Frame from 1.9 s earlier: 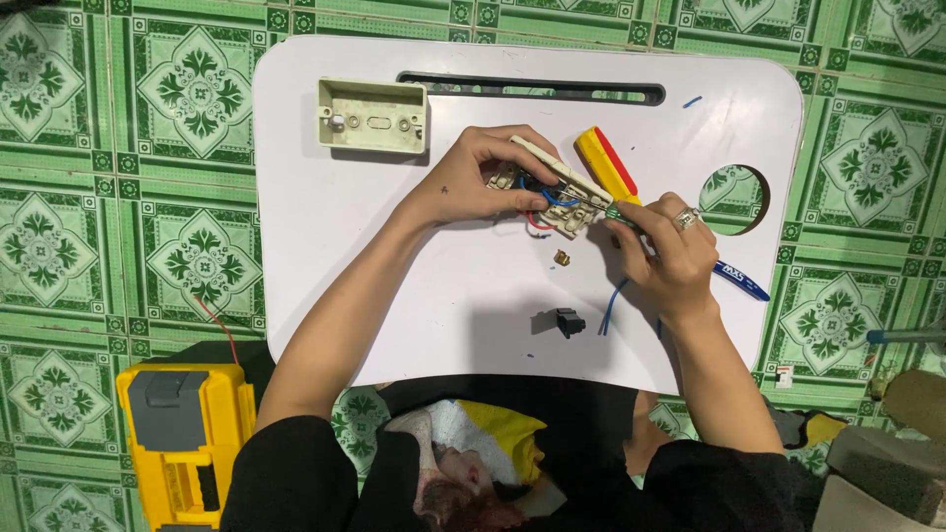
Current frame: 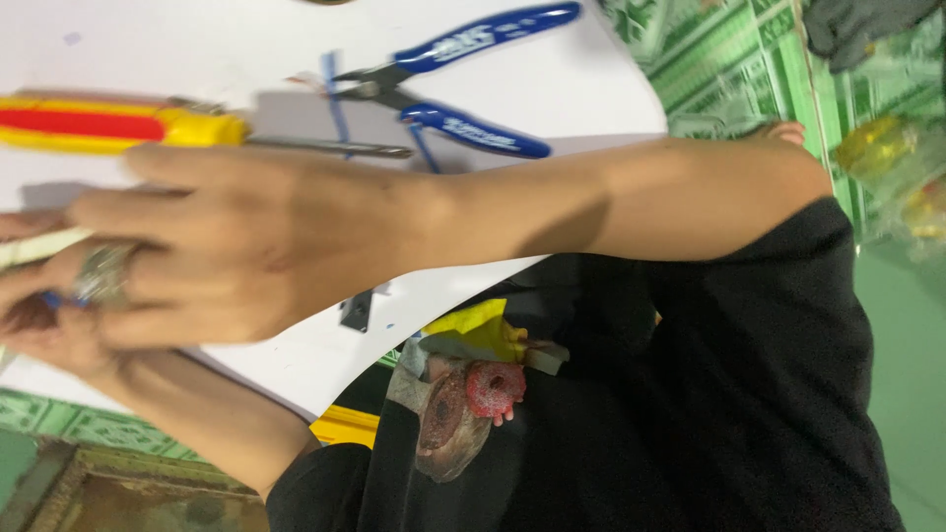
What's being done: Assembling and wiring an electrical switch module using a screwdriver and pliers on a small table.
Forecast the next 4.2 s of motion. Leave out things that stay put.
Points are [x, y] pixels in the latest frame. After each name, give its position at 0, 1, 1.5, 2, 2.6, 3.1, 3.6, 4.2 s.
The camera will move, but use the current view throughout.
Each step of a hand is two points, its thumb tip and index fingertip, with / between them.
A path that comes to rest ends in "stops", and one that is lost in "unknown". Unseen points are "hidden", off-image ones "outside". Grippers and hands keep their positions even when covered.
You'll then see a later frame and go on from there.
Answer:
cream electrical switch module with wires: hidden [59, 299] [59, 297] [62, 290] [72, 284] [71, 293] [66, 296] [76, 293]
small green-handled screwdriver: hidden [170, 262] [166, 268] [134, 288] [164, 264] [175, 258] [157, 267] [89, 303]
right hand: [98, 272]/[87, 293] [176, 253]/[157, 263] [179, 259]/[141, 268] [128, 291]/[106, 272] [160, 265]/[118, 250] [162, 255]/[153, 247] [144, 268]/[132, 253] [93, 314]/[81, 292]

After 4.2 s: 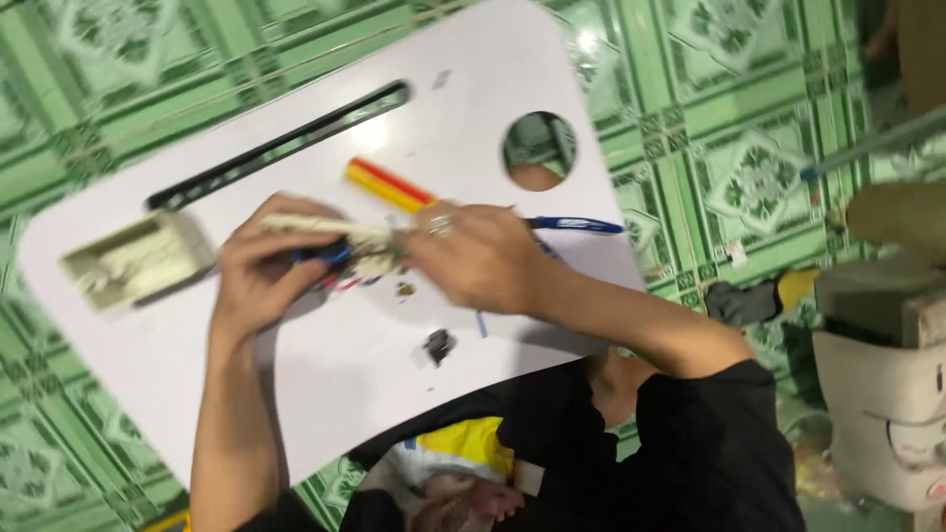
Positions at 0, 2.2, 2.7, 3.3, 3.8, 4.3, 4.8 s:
cream electrical switch module with wires: [337, 247] [286, 173] [282, 182] [277, 194] [351, 199] [362, 202] [370, 195]
small green-handled screwdriver: [399, 241] hidden hidden hidden hidden [408, 198] [420, 191]
left hand: [338, 267]/[340, 237] [295, 168]/[281, 178] unknown
right hand: [396, 247]/[399, 234] [349, 171]/[355, 198] [369, 143]/[367, 174] [364, 170]/[360, 182] [413, 208]/[405, 193] [408, 204]/[405, 189] [421, 197]/[416, 187]

